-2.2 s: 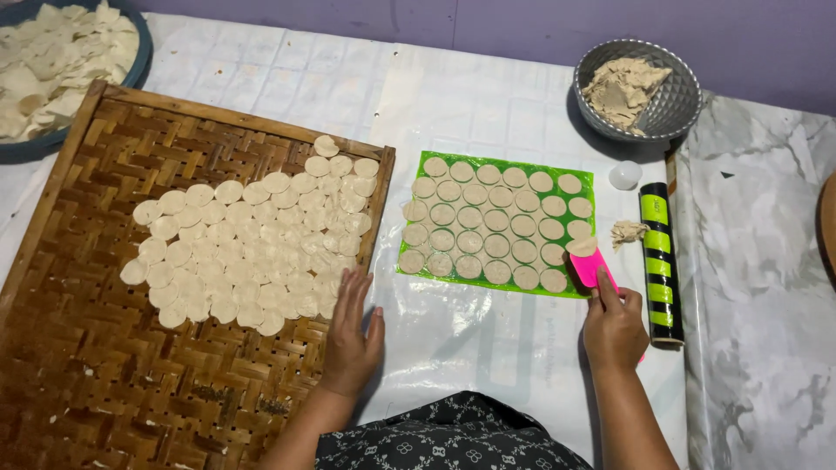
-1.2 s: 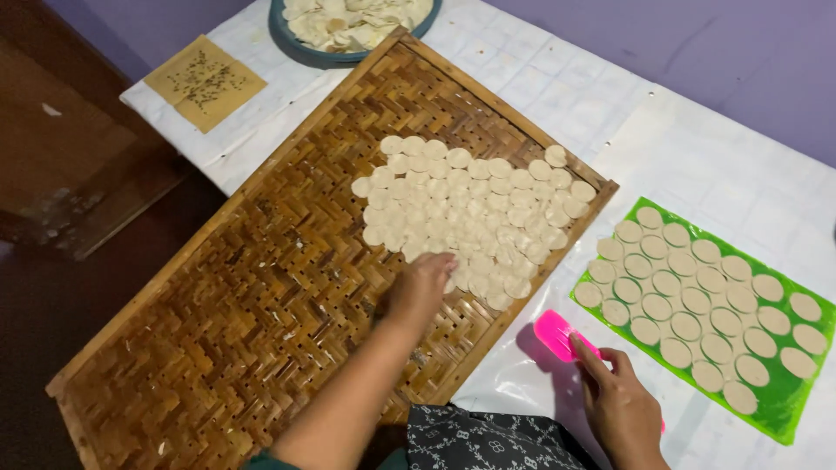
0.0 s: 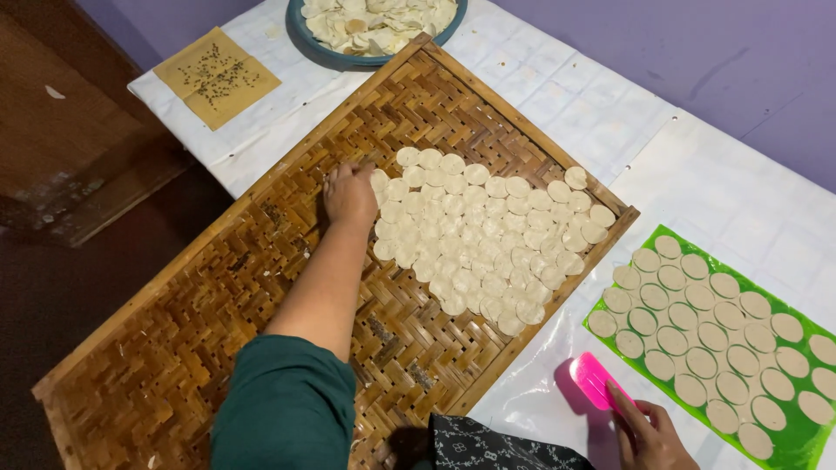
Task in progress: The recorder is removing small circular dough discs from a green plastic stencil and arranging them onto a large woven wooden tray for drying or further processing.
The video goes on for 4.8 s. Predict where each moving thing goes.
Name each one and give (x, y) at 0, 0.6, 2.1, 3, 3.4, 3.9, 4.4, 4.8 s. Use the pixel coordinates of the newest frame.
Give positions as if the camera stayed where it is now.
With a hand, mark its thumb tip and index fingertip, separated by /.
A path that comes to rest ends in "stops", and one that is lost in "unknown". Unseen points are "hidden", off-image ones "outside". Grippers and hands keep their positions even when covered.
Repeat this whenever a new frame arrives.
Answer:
pink spatula: (600, 385) (739, 428) (761, 411) (811, 419) (679, 387) (614, 366) (621, 383) (621, 384)
dough disc: (816, 406) (816, 406) (816, 406) (814, 390) (656, 351) (577, 320) (413, 213) (399, 174)
left hand: (368, 177)/(374, 167) (497, 294)/(493, 250) (566, 357)/(568, 323) (564, 375)/(577, 351) (607, 327)/(624, 348) (562, 315)/(560, 312) (415, 215)/(413, 213) (394, 167)/(389, 166)
right hand: (612, 424)/(611, 388) (734, 460)/(746, 437) (760, 441)/(778, 420) (794, 443)/(813, 431) (679, 421)/(690, 386) (620, 406)/(621, 368) (627, 425)/(627, 392) (637, 420)/(636, 390)

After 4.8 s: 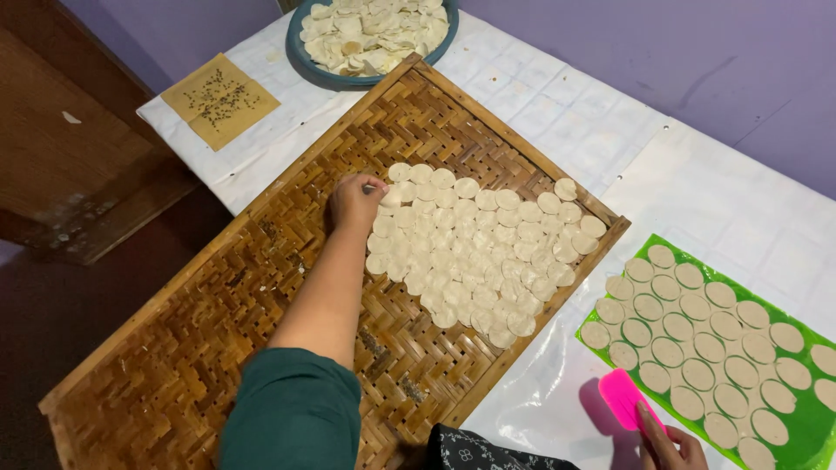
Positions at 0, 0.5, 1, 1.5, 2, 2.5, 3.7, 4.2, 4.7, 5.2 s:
pink spatula: (627, 402) (624, 398) (623, 403) (689, 413) (820, 442) (821, 420) (596, 369) (601, 383) (614, 391) (611, 395)
dough disc: (827, 393) (827, 393) (827, 393) (827, 393) (827, 393) (827, 393) (554, 347) (435, 278) (366, 229) (361, 233)
left hand: (386, 189)/(381, 189) (378, 180)/(373, 182) (371, 180)/(371, 177) (443, 234)/(435, 209) (528, 363)/(545, 329) (512, 356)/(546, 331) (547, 335)/(549, 337) (437, 277)/(437, 273) (358, 224)/(355, 225) (356, 235)/(347, 221)
right hand: (645, 440)/(642, 409) (643, 436)/(641, 405) (639, 443)/(639, 413) (694, 449)/(705, 422) (824, 463)/(833, 454) (834, 455)/(832, 433) (610, 408)/(602, 371) (621, 419)/(620, 386) (637, 433)/(633, 399) (631, 434)/(628, 402)

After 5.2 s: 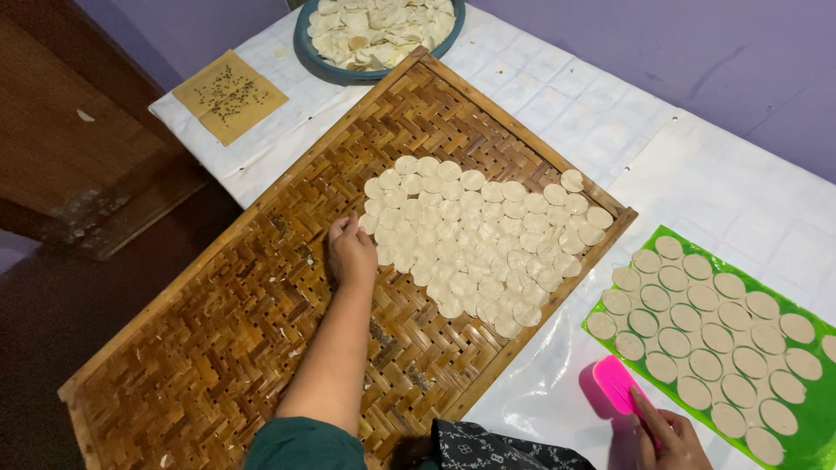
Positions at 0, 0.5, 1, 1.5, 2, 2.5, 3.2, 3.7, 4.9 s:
pink spatula: (619, 386) (730, 409) (812, 425) (808, 417) (806, 403) (609, 366) (601, 370) (613, 380) outside
dough disc: (786, 386) (786, 386) (786, 386) (786, 386) (799, 369) (579, 340) (413, 250) (358, 201) (359, 199)
left hand: (362, 227)/(353, 213) (508, 311)/(515, 293) (536, 355)/(544, 347) (535, 355)/(543, 347) (535, 355)/(543, 349) (553, 327)/(568, 344) (407, 257)/(413, 250) (348, 206)/(347, 198) (522, 342)/(533, 308)
right hand: (639, 426)/(636, 393) (735, 446)/(741, 426) (829, 451)/(828, 441) (832, 451)/(819, 431) (805, 430)/(815, 417) (629, 403)/(621, 366) (623, 407)/(620, 375) (636, 422)/(628, 387) outside

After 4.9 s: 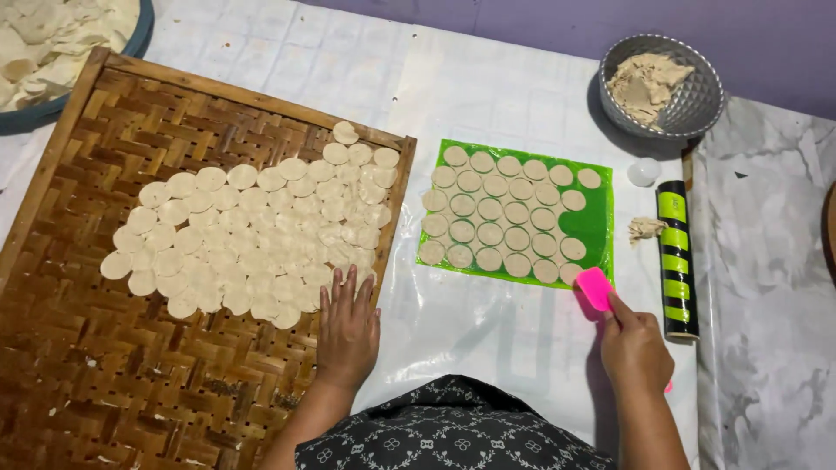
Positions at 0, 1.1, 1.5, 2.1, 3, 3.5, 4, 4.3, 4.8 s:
pink spatula: (598, 291) (594, 286) (485, 299) (452, 308) (470, 300) (494, 302) (587, 282) (589, 281) (587, 269)
dough disc: (571, 273) (580, 269) (454, 294) (334, 298) (161, 314) (153, 313) stops
left hand: (378, 313)/(371, 278) (379, 308)/(371, 276) (407, 290)/(430, 295) (333, 301)/(334, 293) (170, 328)/(158, 313) (182, 326)/(131, 309) (387, 325)/(371, 289) stops
right hand: (608, 315)/(609, 298) (601, 313)/(603, 297) (504, 321)/(494, 297) (477, 330)/(463, 306) (497, 323)/(483, 299) (520, 328)/(506, 304) (596, 302)/(599, 285) (601, 299)/(599, 285) (594, 288)/(594, 275)

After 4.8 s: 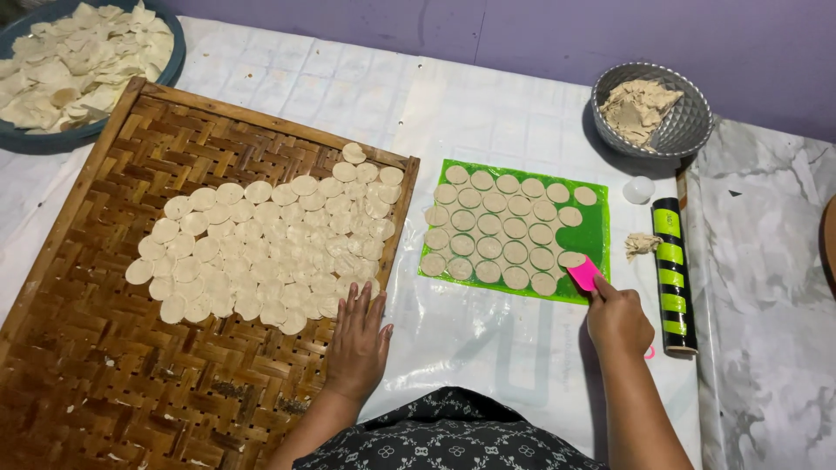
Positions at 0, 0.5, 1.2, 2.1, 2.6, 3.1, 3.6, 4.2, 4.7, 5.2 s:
pink spatula: (587, 277) (466, 297) (439, 302) (468, 299) (555, 263) (589, 234) (586, 224) (437, 272) (420, 282) (455, 283)
dough disc: (571, 260) (437, 292) (276, 304) (154, 290) (140, 289) stops
dough disc: (570, 215) (570, 215) (570, 215) (570, 215) (570, 215) (570, 215) (572, 210) (407, 269) (312, 271) (149, 252)
left hand: (389, 325)/(381, 291) (404, 292)/(426, 297) (279, 300)/(278, 298) (147, 297)/(140, 287) (271, 281)/(233, 258) (382, 313)/(374, 278) (380, 313)/(374, 278) (381, 267)/(404, 271) (315, 280)/(317, 277) (135, 260)/(132, 254)
right hand: (593, 295)/(594, 283) (488, 317)/(474, 293) (463, 322)/(446, 299) (500, 323)/(482, 298) (562, 286)/(564, 269) (607, 243)/(602, 238) (594, 240)/(594, 232) (459, 289)/(444, 268) (444, 299)/(426, 280) (482, 301)/(465, 280)

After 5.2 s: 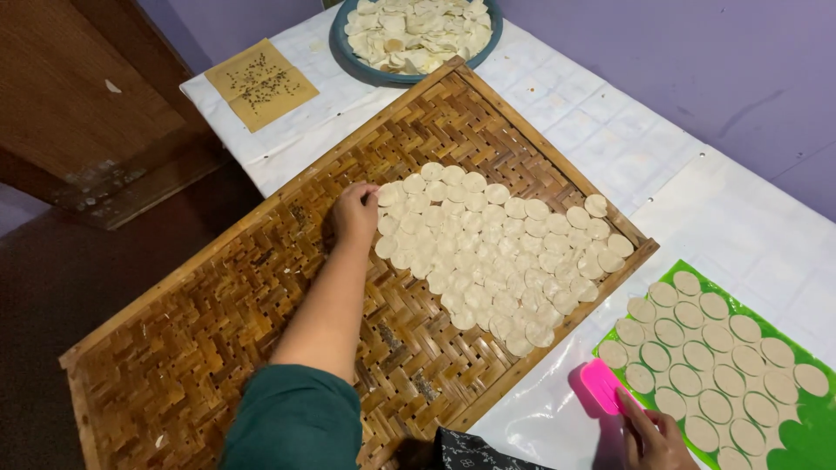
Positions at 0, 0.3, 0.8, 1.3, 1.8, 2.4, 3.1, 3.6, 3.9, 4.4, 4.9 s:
pink spatula: (606, 389) (607, 391) (609, 389) (797, 449) outside (795, 416) (581, 360) (599, 377) (593, 383) (597, 385) (713, 408)
dough disc: outside outside outside outside outside (791, 387) (555, 333) (399, 227) (368, 203) (361, 196) (374, 197)
left hand: (373, 193)/(374, 188) (367, 182)/(368, 181) (370, 207)/(348, 164) (526, 333)/(530, 293) (534, 357)/(550, 324) (547, 360)/(564, 329) (538, 327)/(537, 323) (395, 225)/(396, 220) (355, 199)/(354, 196) (346, 193)/(343, 184) (509, 311)/(508, 274)
right hand: (624, 428)/(622, 395) (627, 434)/(625, 397) (624, 431)/(625, 397) (796, 469)/(811, 460) outside (799, 449)/(814, 433) (596, 397)/(592, 364) (616, 417)/(616, 384) (613, 423)/(610, 390) (613, 427)/(610, 392) (715, 439)/(723, 422)

